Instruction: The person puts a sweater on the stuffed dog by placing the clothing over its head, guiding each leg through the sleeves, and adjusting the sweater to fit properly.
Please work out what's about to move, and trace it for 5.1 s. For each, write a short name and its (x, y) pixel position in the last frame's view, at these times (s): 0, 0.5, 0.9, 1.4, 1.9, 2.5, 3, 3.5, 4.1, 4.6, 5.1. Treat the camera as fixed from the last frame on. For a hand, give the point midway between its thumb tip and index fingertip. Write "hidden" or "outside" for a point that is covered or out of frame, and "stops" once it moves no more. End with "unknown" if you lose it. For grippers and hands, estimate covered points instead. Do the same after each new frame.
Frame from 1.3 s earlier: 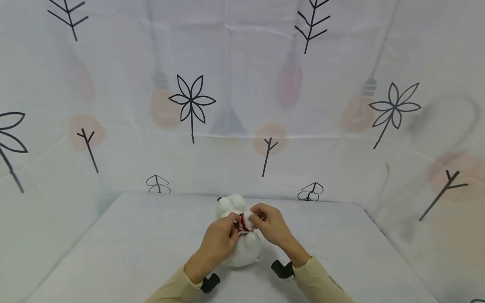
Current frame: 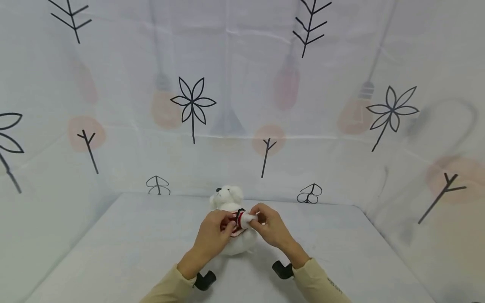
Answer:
white stuffed dog: (234, 221) (238, 221) (242, 222) (245, 224) (245, 232) (244, 222) (243, 225) (241, 217) stops
red and white striped sweater: (236, 222) (235, 227) (241, 235) (247, 237) (245, 234) (243, 234) (243, 232) (239, 227) (240, 226) (240, 223) (239, 219)
left hand: (240, 221) (234, 220) (238, 225) (242, 228) (238, 220) (241, 222) (240, 221) (238, 220) (240, 226) (237, 228) (241, 234)
right hand: (256, 220) (257, 221) (257, 222) (264, 223) (262, 217) (257, 223) (258, 219) (257, 218) (254, 227) (256, 228) (252, 235)

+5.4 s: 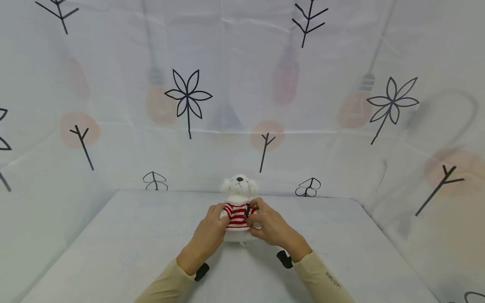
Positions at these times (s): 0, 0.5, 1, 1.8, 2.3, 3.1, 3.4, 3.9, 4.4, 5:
white stuffed dog: (239, 210) (240, 211) (239, 210) (238, 213) (239, 214) (237, 219) (236, 220) (233, 220) stops
red and white striped sweater: (238, 216) (238, 216) (236, 216) (233, 222) (236, 223) (238, 228) (236, 225) (236, 222) stops
left hand: (232, 226) (240, 233) (235, 226) (239, 219) (240, 220) (241, 221) (236, 220) (238, 220) (232, 218) (234, 217)
right hand: (257, 231) (251, 226) (250, 223) (251, 209) (251, 207) (249, 214) (249, 216) (248, 216) (247, 213) (245, 217)

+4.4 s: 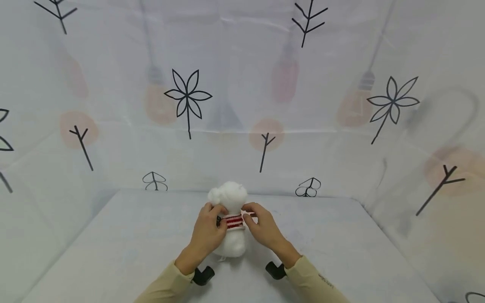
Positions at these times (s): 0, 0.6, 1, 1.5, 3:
left hand: (233, 219) (234, 218) (234, 218) (236, 216) (232, 230)
right hand: (248, 213) (246, 218) (248, 217) (252, 214) (253, 229)

